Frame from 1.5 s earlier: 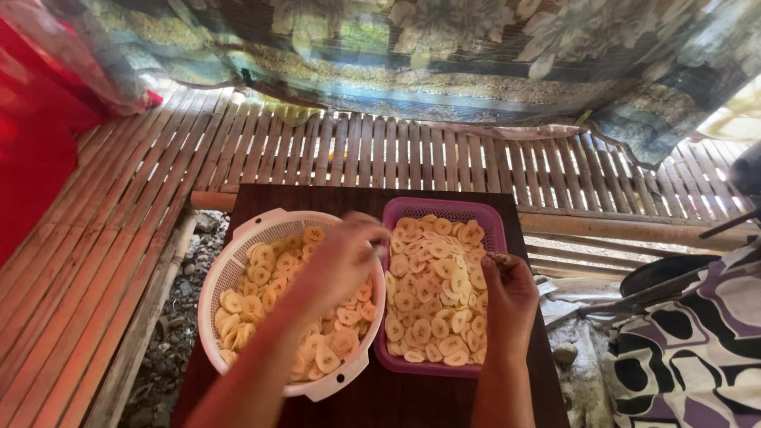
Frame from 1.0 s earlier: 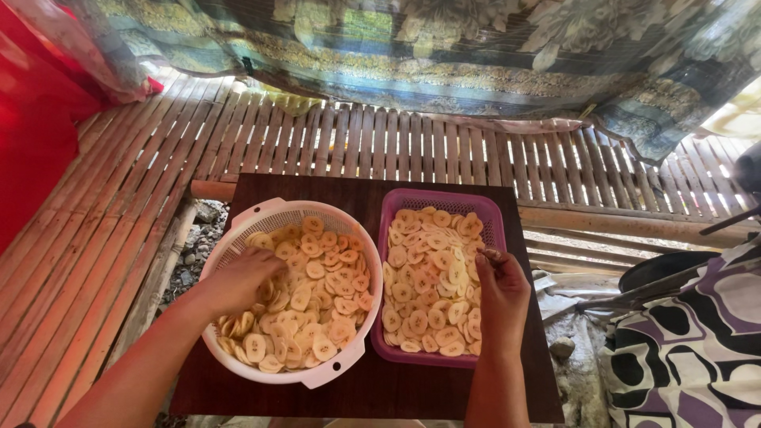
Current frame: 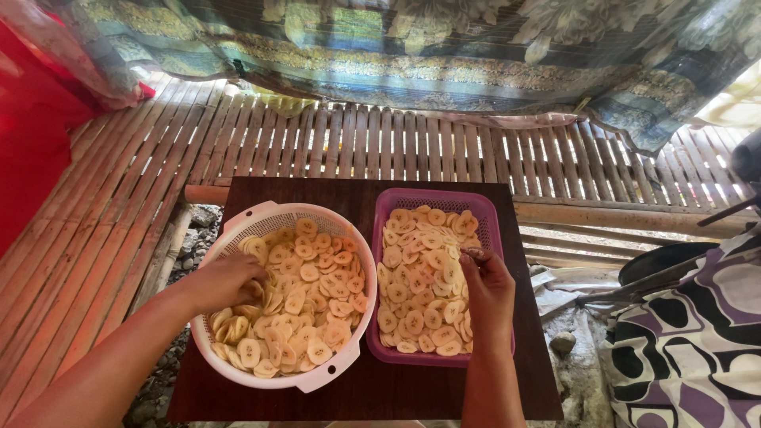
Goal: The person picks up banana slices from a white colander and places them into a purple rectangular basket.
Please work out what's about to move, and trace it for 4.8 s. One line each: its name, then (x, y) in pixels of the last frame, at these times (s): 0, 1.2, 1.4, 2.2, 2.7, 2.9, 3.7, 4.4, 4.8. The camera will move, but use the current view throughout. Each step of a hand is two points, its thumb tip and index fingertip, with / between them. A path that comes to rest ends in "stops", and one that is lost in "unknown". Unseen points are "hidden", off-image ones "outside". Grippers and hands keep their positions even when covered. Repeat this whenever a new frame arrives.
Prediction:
clump of banana slices: (254, 291) (440, 234) (441, 231) (434, 236) (429, 229) (429, 230) (443, 226) (430, 226) (406, 228)
left hand: (252, 298)/(264, 280) (433, 245)/(444, 221) (431, 244)/(442, 219) (427, 232)/(437, 224) (419, 227)/(430, 218) (423, 232)/(430, 218) (433, 245)/(445, 216) (419, 224)/(428, 214) (423, 229)/(419, 225)
right hand: (464, 258)/(465, 251) (444, 228)/(448, 226) (451, 235)/(452, 225) (447, 237)/(450, 229) (432, 245)/(440, 230) (434, 243)/(439, 225) (449, 234)/(452, 227) (457, 233)/(456, 223) (470, 235)/(472, 234)

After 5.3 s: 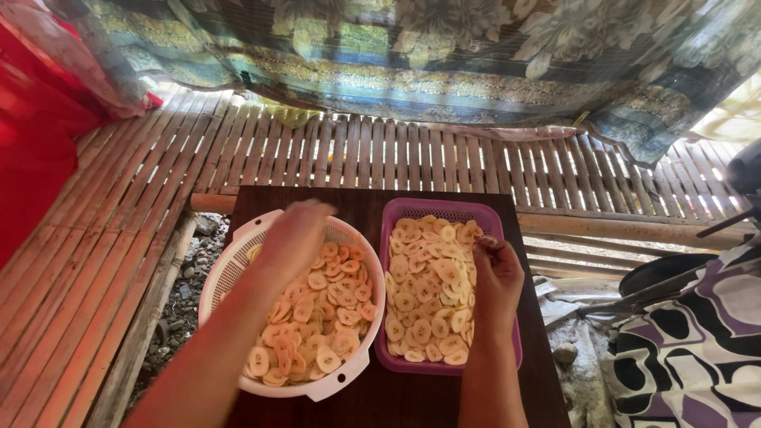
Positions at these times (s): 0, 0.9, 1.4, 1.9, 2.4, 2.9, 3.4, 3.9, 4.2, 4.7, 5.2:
clump of banana slices: hidden (270, 264) (408, 238) (418, 247) (425, 250) (418, 238) (429, 251) (425, 257) (426, 260) (419, 244) (425, 249)
left hand: (313, 230)/(331, 208) (269, 269)/(278, 243) (413, 237)/(407, 224) (411, 234)/(414, 230) (417, 257)/(424, 236) (401, 234)/(411, 224) (417, 254)/(428, 238) (421, 261)/(430, 242) (419, 261)/(428, 246) (410, 246)/(416, 228) (416, 248)/(419, 228)
right hand: (478, 247)/(479, 241) (479, 247)/(478, 241) (415, 268)/(421, 243) (438, 260)/(438, 255) (434, 263)/(442, 244) (440, 278)/(442, 265) (440, 262)/(447, 241) (439, 260)/(440, 241) (439, 262)/(441, 243) (449, 282)/(448, 269) (453, 255)/(452, 254)

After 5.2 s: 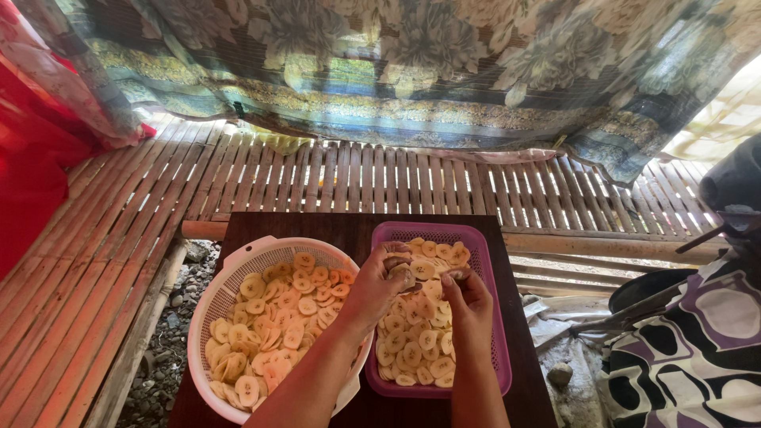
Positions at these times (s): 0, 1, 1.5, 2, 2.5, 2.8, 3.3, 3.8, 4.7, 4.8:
clump of banana slices: hidden hidden hidden hidden hidden hidden (299, 298) (295, 270) (417, 299) (431, 297)
left hand: (408, 270)/(409, 251) (407, 284)/(406, 242) (401, 270)/(393, 236) (414, 273)/(409, 247) (354, 262)/(363, 240) (301, 313)/(295, 300) (316, 308)/(292, 276) (296, 268)/(299, 277) (407, 306)/(407, 282) (409, 318)/(408, 301)
right hand: (443, 276)/(442, 275) (415, 287)/(425, 277) (431, 313)/(434, 301) (445, 283)/(448, 278) (460, 263)/(462, 257) (453, 272)/(454, 266) (445, 276)/(446, 270) (439, 278)/(438, 273) (436, 300)/(433, 295) (445, 301)/(444, 297)

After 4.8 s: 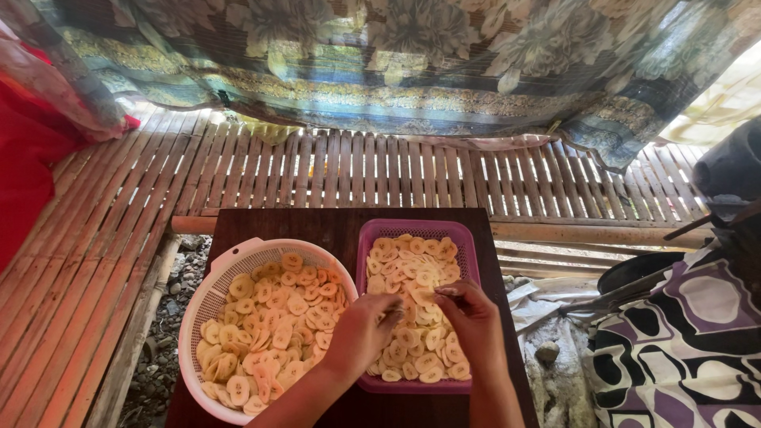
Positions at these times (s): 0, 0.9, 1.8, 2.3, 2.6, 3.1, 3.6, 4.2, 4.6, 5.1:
clump of banana slices: hidden (288, 264) (401, 297) (404, 296) (406, 298) (392, 286) (401, 298) (403, 297) (399, 275) hidden
left hand: (399, 318)/(398, 300) (295, 261)/(277, 259) (391, 295)/(396, 284) (390, 296)/(401, 286) (393, 297)/(403, 289) (381, 285)/(391, 279) (393, 299)/(400, 290) (395, 293)/(398, 287) (394, 278)/(393, 272) (327, 268)/(330, 256)
right hand: (435, 300)/(434, 296) (433, 301)/(427, 295) (418, 293)/(410, 281) (408, 308)/(411, 289) (407, 311)/(412, 301) (425, 306)/(425, 301) (403, 302)/(403, 285) (414, 308)/(419, 300) (439, 292)/(441, 290) (454, 251)/(452, 254)

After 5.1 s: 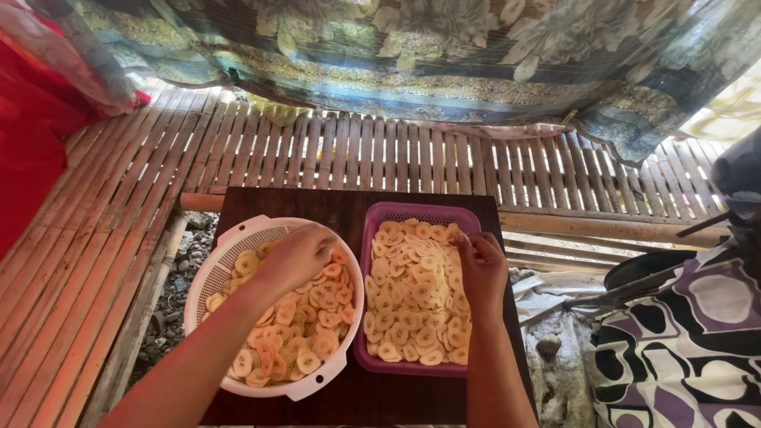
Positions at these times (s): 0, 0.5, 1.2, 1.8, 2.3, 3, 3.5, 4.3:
clump of banana slices: hidden (330, 267) (313, 253) (378, 273) (399, 275) (401, 271) (403, 275) (409, 276)
left hand: (332, 249)/(335, 238) (329, 282)/(333, 253) (310, 252)/(314, 237) (376, 261)/(379, 249) (389, 265)/(386, 242) (397, 275)/(389, 244) (399, 282)/(395, 249) (407, 282)/(399, 250)
right hand: (458, 237)/(456, 241) (445, 249)/(448, 245) (430, 260)/(430, 257) (410, 276)/(409, 274) (414, 291)/(419, 272) (416, 293)/(423, 282) (413, 293)/(410, 271) (421, 284)/(421, 264)

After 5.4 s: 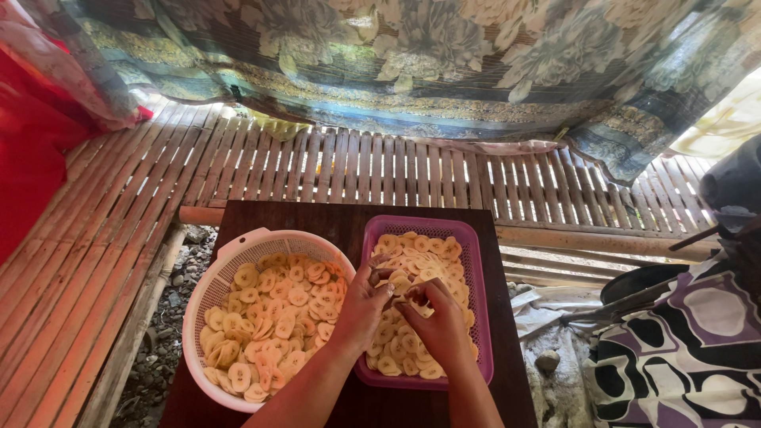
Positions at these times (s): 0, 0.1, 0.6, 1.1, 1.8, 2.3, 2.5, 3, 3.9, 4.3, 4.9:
clump of banana slices: (400, 284) (397, 281) (402, 285) (404, 282) (400, 288) (415, 293) (421, 294) hidden hidden hidden hidden
clump of banana slices: hidden hidden hidden hidden hidden hidden hidden hidden (315, 268) (375, 272) (411, 268)
left hand: (391, 283)/(392, 256) (389, 281)/(389, 256) (394, 287)/(393, 256) (396, 285)/(392, 256) (395, 283)/(396, 262) (404, 292)/(410, 265) (401, 288)/(410, 264) (391, 281)/(402, 255) (314, 269)/(315, 258) (368, 267)/(374, 265) (398, 266)/(408, 261)
right hand: (399, 307)/(410, 297) (401, 311)/(411, 304) (405, 307)/(406, 286) (427, 287)/(426, 279) (445, 304)/(439, 284) (425, 295)/(427, 289) (436, 298)/(436, 292) (417, 322)/(414, 307) (430, 303)/(431, 297) (393, 290)/(394, 262) (449, 286)/(448, 288)

